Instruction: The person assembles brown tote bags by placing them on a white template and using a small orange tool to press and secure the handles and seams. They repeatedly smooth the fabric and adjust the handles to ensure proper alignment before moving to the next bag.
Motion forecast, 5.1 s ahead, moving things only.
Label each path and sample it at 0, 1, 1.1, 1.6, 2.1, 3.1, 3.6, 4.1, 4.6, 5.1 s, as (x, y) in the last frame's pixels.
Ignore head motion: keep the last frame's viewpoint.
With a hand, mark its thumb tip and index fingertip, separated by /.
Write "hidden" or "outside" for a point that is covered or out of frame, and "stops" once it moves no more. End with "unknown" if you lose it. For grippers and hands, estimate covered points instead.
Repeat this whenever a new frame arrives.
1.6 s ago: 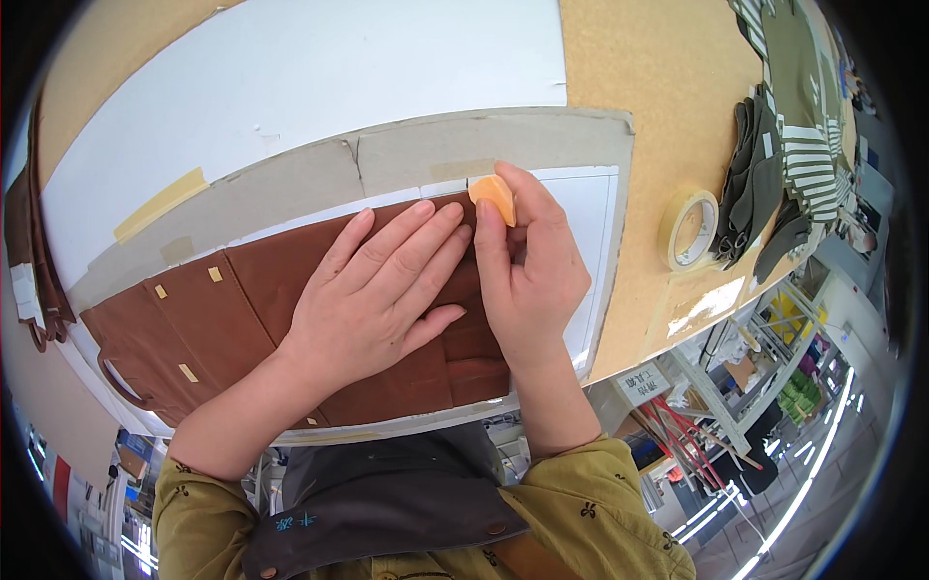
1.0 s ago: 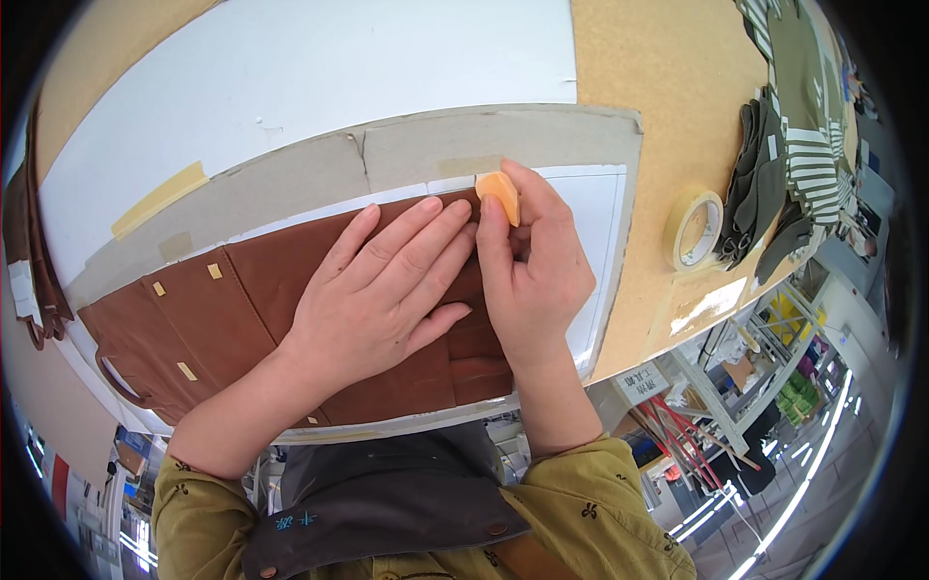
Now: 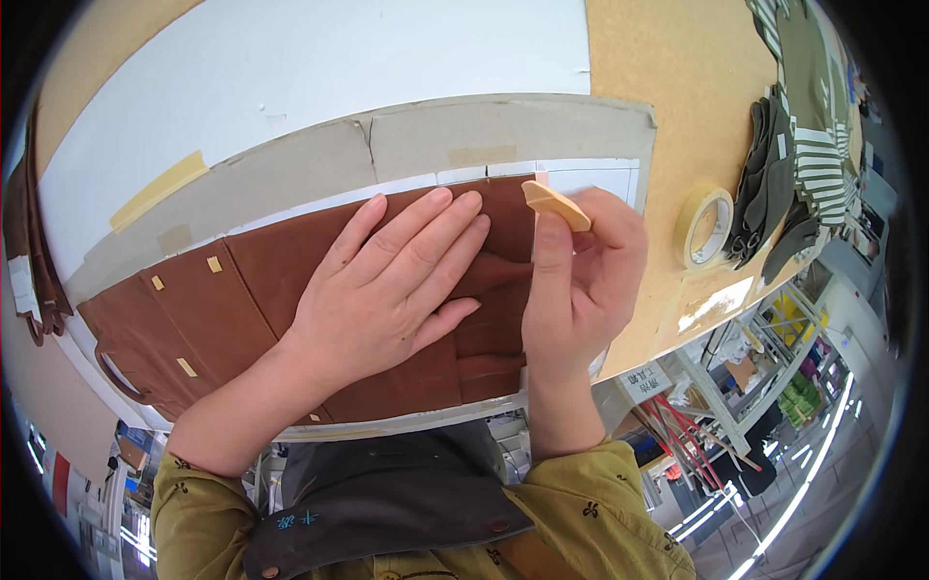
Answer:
orange tailor's chalk: (556, 204) (643, 236) (649, 259) (572, 287) (578, 279) (579, 274) (580, 265) (581, 270) (583, 273) (563, 292)
left hand: (456, 297)/(477, 223) (450, 291)/(476, 218) (447, 285)/(476, 212) (440, 263)/(483, 216) (421, 397)/(459, 374) (408, 390)/(461, 372) (410, 393)/(461, 373) (411, 395)/(463, 374) (419, 391)/(467, 374) (419, 390)/(458, 371)
right hand: (542, 210)/(564, 196) (641, 254)/(661, 212) (650, 276)/(667, 240) (576, 300)/(571, 271) (583, 292)/(571, 271) (579, 290)/(575, 269) (580, 280)/(574, 261) (580, 285)/(574, 264) (580, 283)/(577, 262) (570, 294)/(569, 275)

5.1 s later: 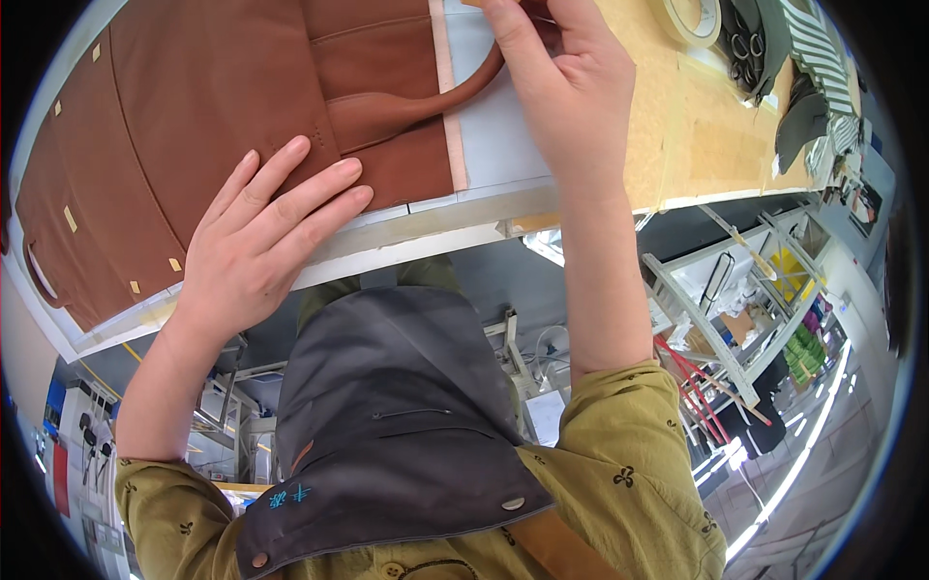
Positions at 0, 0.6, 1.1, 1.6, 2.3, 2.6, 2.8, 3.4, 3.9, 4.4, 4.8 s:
orange tailor's chalk: (475, 3) hidden hidden (490, 187) (471, 205) (467, 209) (466, 210) (479, 204) (479, 212) (446, 219) (442, 212)
left hand: (305, 228)/(353, 188) (379, 253)/(404, 170) (356, 216)/(414, 166) (343, 216)/(391, 180) (351, 225)/(395, 202) (346, 224)/(387, 203) (348, 220)/(394, 196) (343, 233)/(397, 213) (341, 238)/(382, 222) (340, 215)/(379, 191) (340, 215)/(379, 192)
right hand: outside (481, 1)/outside outside (472, 205)/(486, 177) (462, 224)/(479, 187) (458, 229)/(482, 185) (454, 231)/(475, 191) (472, 224)/(491, 179) (464, 227)/(495, 180) (436, 227)/(449, 196) (431, 220)/(443, 188)

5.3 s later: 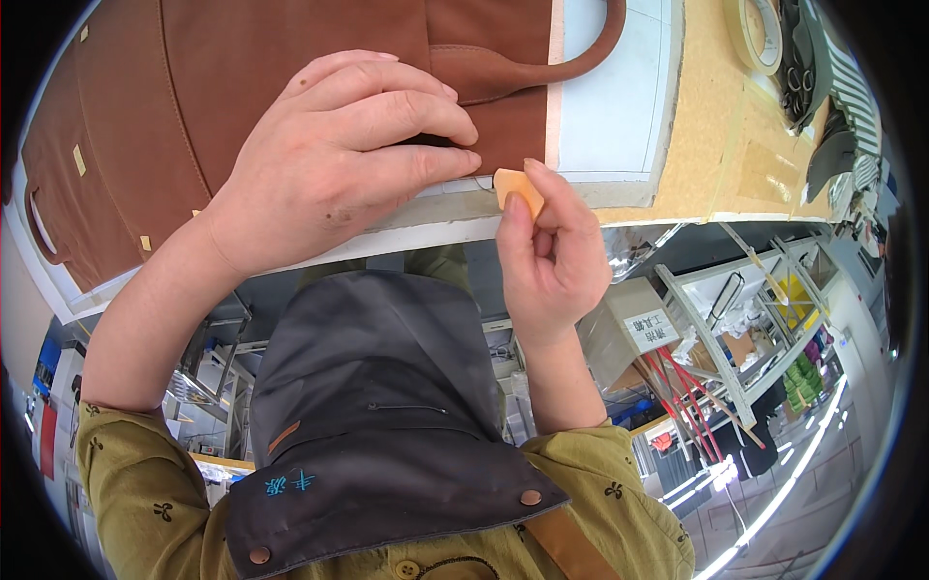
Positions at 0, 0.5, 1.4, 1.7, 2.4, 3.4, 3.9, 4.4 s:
orange tailor's chalk: (517, 191) (546, 184) (610, 92) (276, 47) (56, 162) (61, 171) stops
brown tote bag panel with handles: (116, 136) (116, 136) (116, 136) (137, 109) (138, 99) (135, 95) (129, 95) (124, 99)
left hand: (413, 181)/(461, 158) (419, 186)/(468, 171) (41, 194)/(29, 176) (49, 200)/(36, 185) (58, 198)/(46, 167) (58, 209)/(46, 173) (59, 206)/(44, 171) (51, 207)/(43, 168)
right hand: (499, 201)/(527, 165) (517, 208)/(591, 154) (612, 93)/(591, 85) (265, 64)/(269, 46) (61, 159)/(51, 145) (61, 167)/(62, 167) stops

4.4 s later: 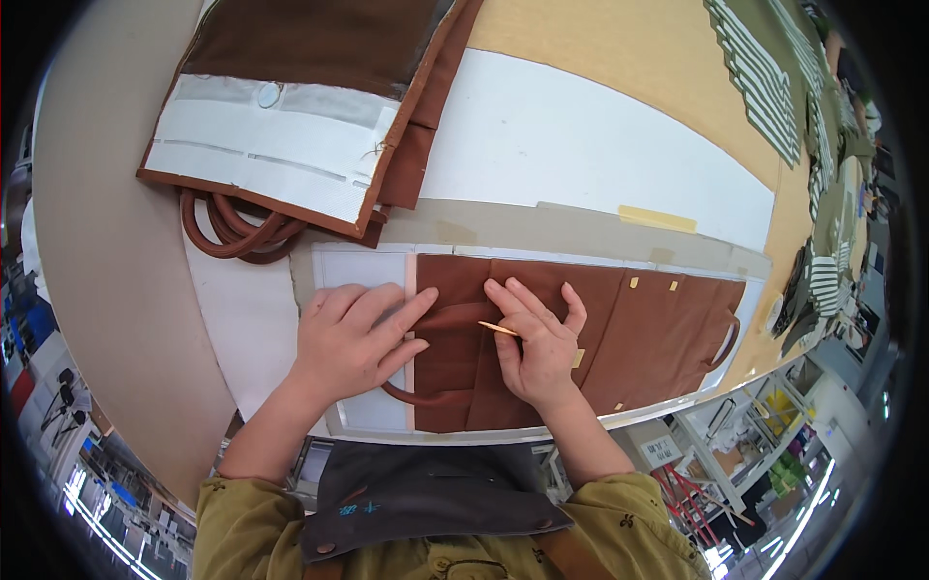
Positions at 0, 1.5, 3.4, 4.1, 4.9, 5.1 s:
orange tailor's chalk: (499, 329) (474, 264) (501, 337) (521, 354) (484, 428) (483, 432)
left hand: (412, 338)/(430, 295) (426, 335)/(439, 287) (385, 401)/(407, 377) (399, 425)/(422, 408) (403, 433)/(432, 400) (405, 436)/(431, 399)
right hand: (497, 324)/(502, 326) (470, 266)/(484, 235) (498, 346)/(516, 318) (509, 367)/(531, 338) (485, 423)/(492, 426) (482, 428)/(492, 431)

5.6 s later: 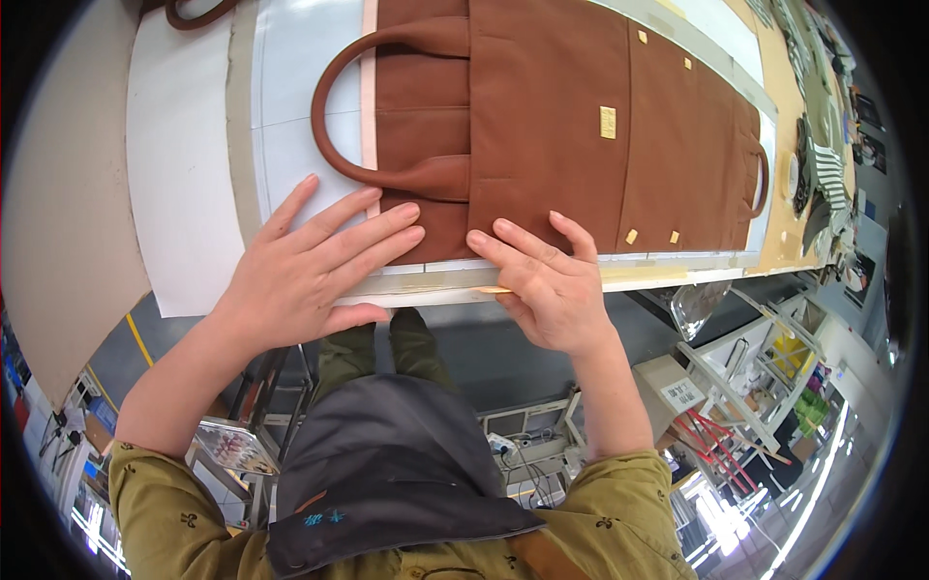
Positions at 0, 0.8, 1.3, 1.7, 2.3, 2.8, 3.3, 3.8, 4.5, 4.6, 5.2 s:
orange tailor's chalk: (493, 290) (491, 288) (489, 289) (490, 290) (484, 293) (479, 297) (486, 297) (490, 292) (490, 287) (503, 289) (459, 265)
left hand: (386, 319)/(407, 229) (373, 318)/(388, 266) (367, 324)/(403, 266) (378, 318)/(424, 246) (370, 311)/(419, 245) (370, 316)/(416, 249) (367, 313)/(376, 226) (362, 309)/(389, 249) (357, 312)/(384, 246) (357, 310)/(385, 244) (366, 318)/(392, 248)
right hand: (493, 286)/(499, 275) (491, 283)/(509, 285) (488, 283)/(513, 288) (488, 284)/(512, 288) (487, 286)/(509, 295) (486, 288)/(502, 294) (490, 285)/(511, 293) (492, 283)/(514, 290) (495, 284)/(510, 281) (500, 286)/(512, 283) (447, 274)/(459, 244)

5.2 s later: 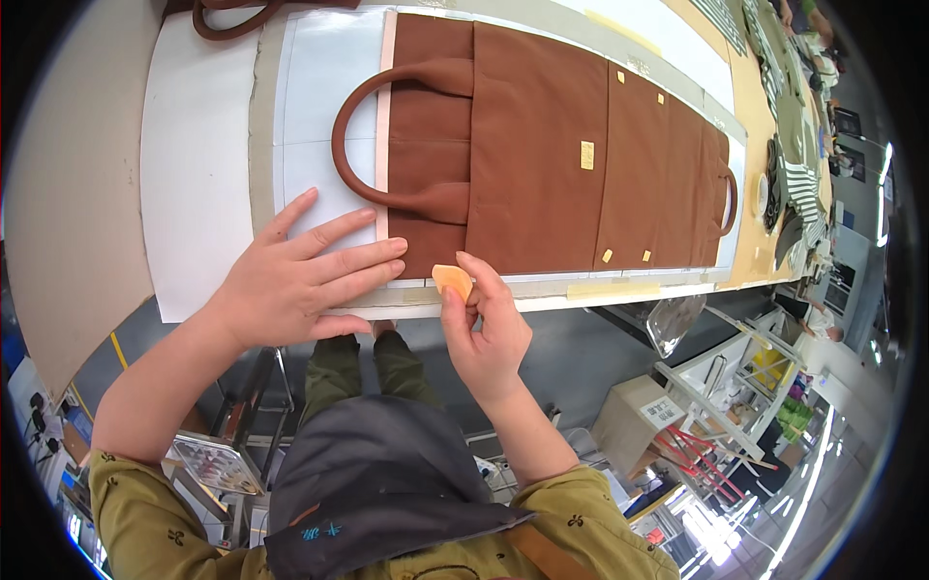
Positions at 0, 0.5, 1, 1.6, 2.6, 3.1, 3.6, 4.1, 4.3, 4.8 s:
orange tailor's chalk: (453, 281) (443, 289) (440, 284) (456, 291) (635, 264) (707, 223) (676, 123) (671, 137) (672, 143) (679, 142)
left hand: (365, 330)/(392, 265) (365, 332)/(392, 267) (364, 332)/(391, 266) (364, 329)/(392, 265) (348, 322)/(368, 258) (346, 335)/(371, 273) (522, 92)/(543, 39) (543, 90)/(553, 65) (547, 91)/(554, 72) (558, 78)/(561, 72)
right hand: (442, 290)/(454, 262) (440, 291)/(449, 262) (441, 285)/(447, 255) (448, 295)/(464, 262) (633, 265)/(637, 254) (706, 221)/(702, 218) (671, 121)/(674, 105) (666, 135)/(672, 131) (668, 141)/(673, 143) (673, 138)/(676, 136)

